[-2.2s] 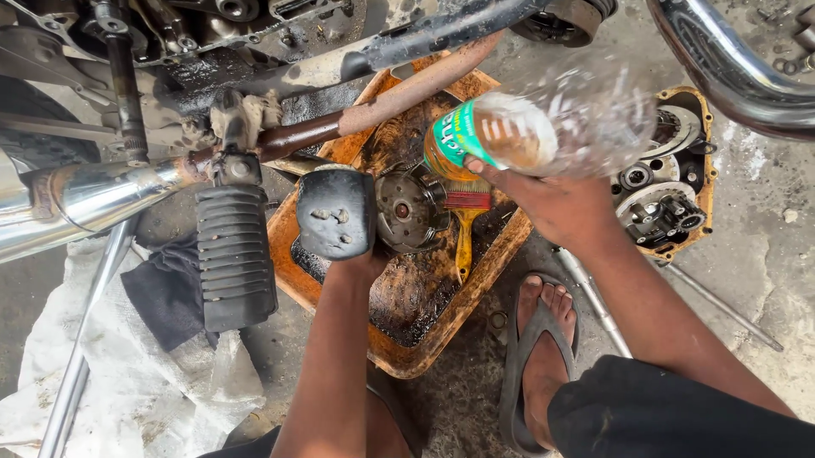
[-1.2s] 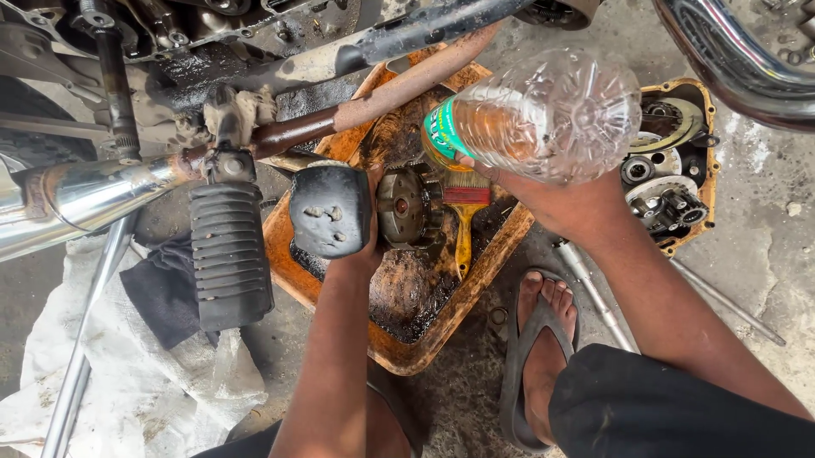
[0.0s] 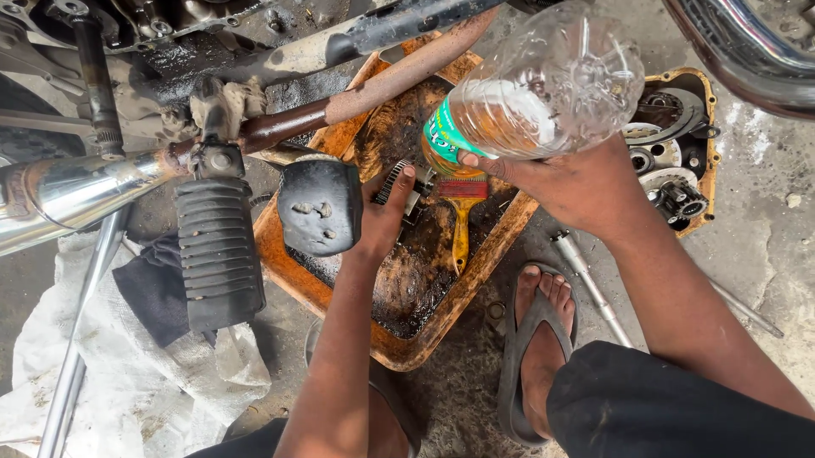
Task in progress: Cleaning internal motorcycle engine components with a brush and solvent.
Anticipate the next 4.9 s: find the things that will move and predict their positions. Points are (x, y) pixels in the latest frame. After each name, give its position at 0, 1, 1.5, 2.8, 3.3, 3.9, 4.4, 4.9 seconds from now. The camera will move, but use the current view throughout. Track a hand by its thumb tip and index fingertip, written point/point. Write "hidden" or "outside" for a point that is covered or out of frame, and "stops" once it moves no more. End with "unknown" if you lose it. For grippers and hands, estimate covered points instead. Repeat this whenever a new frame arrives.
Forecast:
clear plastic solvent bottle with green label: (525, 102) (637, 142) (596, 147) (598, 136) (589, 142) (589, 141) (510, 147) (511, 141)
round metal clutch basket with gear: (404, 197) (428, 204) (429, 219) (417, 218) stops
left hand: (411, 171)/(385, 174) (456, 204)/(432, 179) (452, 196)/(434, 198) (413, 191)/(412, 171) (386, 169)/(405, 170) (382, 163)/(410, 172) (399, 176)/(408, 172) (398, 182)/(411, 173)
right hand: (487, 164)/(497, 116) (580, 162)/(596, 133) (544, 186)/(562, 148) (528, 172)/(544, 137) (532, 175)/(546, 138) (524, 190)/(534, 149) (472, 181)/(479, 152) (471, 175)/(484, 143)

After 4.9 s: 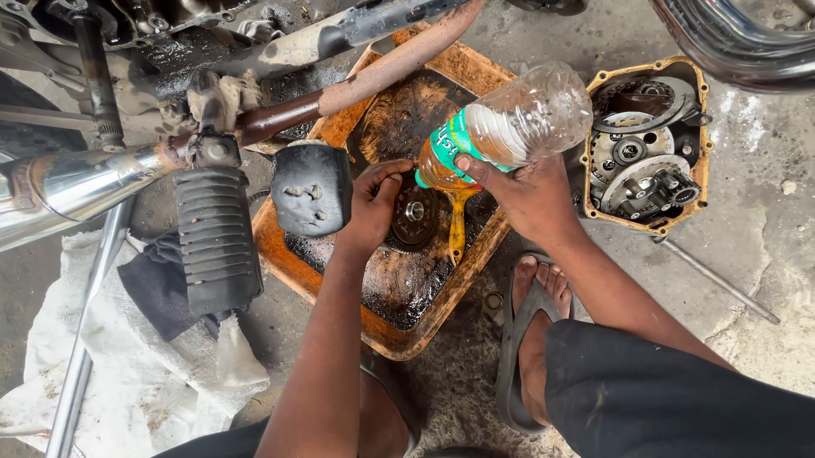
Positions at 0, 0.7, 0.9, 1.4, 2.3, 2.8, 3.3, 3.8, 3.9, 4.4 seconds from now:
clear plastic solvent bottle with green label: (503, 130) (484, 144) (488, 139) (497, 132) (525, 117) (536, 118) (539, 120) (531, 135) (534, 138) (532, 145)
round metal clutch basket with gear: (413, 212) (412, 213) (412, 213) (413, 214) (413, 216) (416, 226) (424, 232) (423, 235) (426, 235) (407, 236)
left hand: (395, 174)/(409, 165) (398, 183)/(410, 164) (398, 182)/(410, 164) (410, 181)/(410, 163) (422, 183)/(402, 164) (452, 204)/(432, 182) (445, 204)/(427, 200) (451, 221)/(422, 224) (448, 222)/(422, 220) (409, 223)/(375, 182)
right hand: (464, 163)/(477, 133) (452, 183)/(462, 151) (454, 179)/(468, 148) (464, 161)/(475, 132) (479, 152)/(493, 116) (496, 152)/(504, 120) (495, 157)/(504, 121) (491, 175)/(498, 132) (494, 177)/(499, 135) (491, 182)/(497, 143)

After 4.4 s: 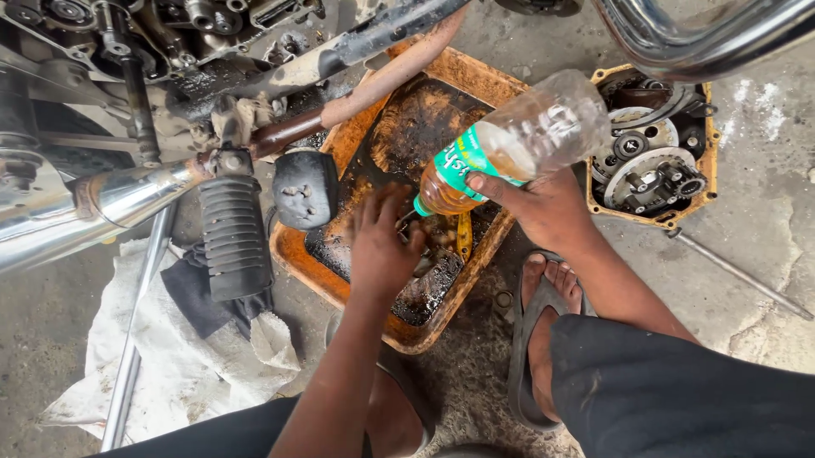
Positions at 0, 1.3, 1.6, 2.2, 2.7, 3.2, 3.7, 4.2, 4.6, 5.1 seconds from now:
clear plastic solvent bottle with green label: (512, 145) (506, 155) (520, 141) (544, 144) (532, 162) (534, 153) (528, 173) (528, 167) (525, 173) (530, 143)
round metal clutch basket with gear: (410, 239) (381, 237) (378, 220) (392, 193) (390, 173) (383, 171) (381, 178) (376, 192) (383, 197) (380, 190)
left hand: (411, 227)/(378, 190) (357, 197)/(363, 219) (368, 191)/(351, 206) (350, 173)/(368, 171) (357, 160)/(353, 161) (352, 159)/(342, 161) (346, 150)/(341, 158) (357, 145)/(361, 168) (359, 144)/(347, 172) (335, 178)/(366, 174)
right hand: (476, 182)/(481, 146) (472, 191)/(480, 157) (475, 188)/(481, 152) (486, 200)/(491, 160) (492, 211)/(490, 168) (491, 211)/(476, 179) (485, 199)/(482, 152) (509, 197)/(519, 150) (484, 184)/(489, 136) (464, 190)/(485, 137)

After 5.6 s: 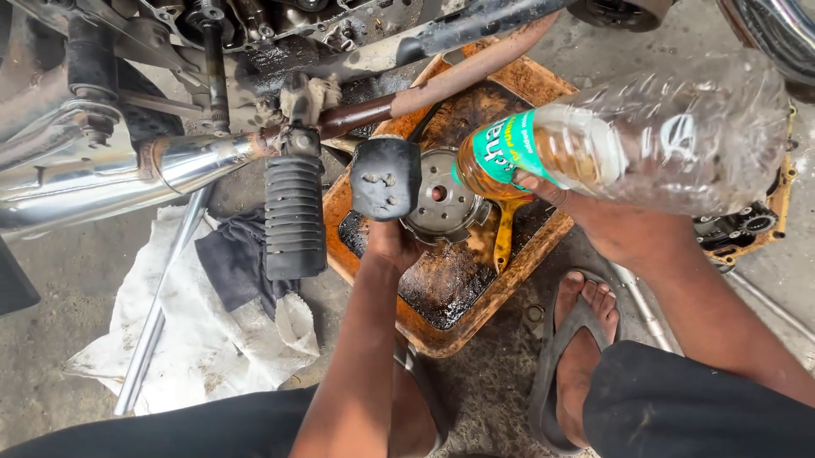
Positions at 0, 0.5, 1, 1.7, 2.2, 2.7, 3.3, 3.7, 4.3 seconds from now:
clear plastic solvent bottle with green label: (611, 142) (600, 160) (580, 170) (650, 167) (677, 169) (676, 167) (649, 187) (684, 175) (732, 190)
round metal clutch basket with gear: (441, 195) (442, 187) (447, 174) (449, 200) (461, 196) (463, 191) (454, 197) (450, 196) (459, 192)
left hand: (394, 183)/(422, 183) (426, 160)/(423, 159) (433, 151)/(425, 148) (467, 171)/(440, 165) (493, 214)/(466, 157) (477, 180)/(452, 154) (431, 150)/(411, 161) (414, 154)/(432, 169) (494, 194)/(459, 153)
right hand: (530, 187)/(553, 136) (542, 209)/(537, 168) (551, 213)/(555, 161) (589, 202)/(593, 142) (605, 197)/(607, 148) (634, 211)/(625, 158) (698, 214)/(687, 169) (725, 196)/(708, 137) (651, 216)/(663, 141)

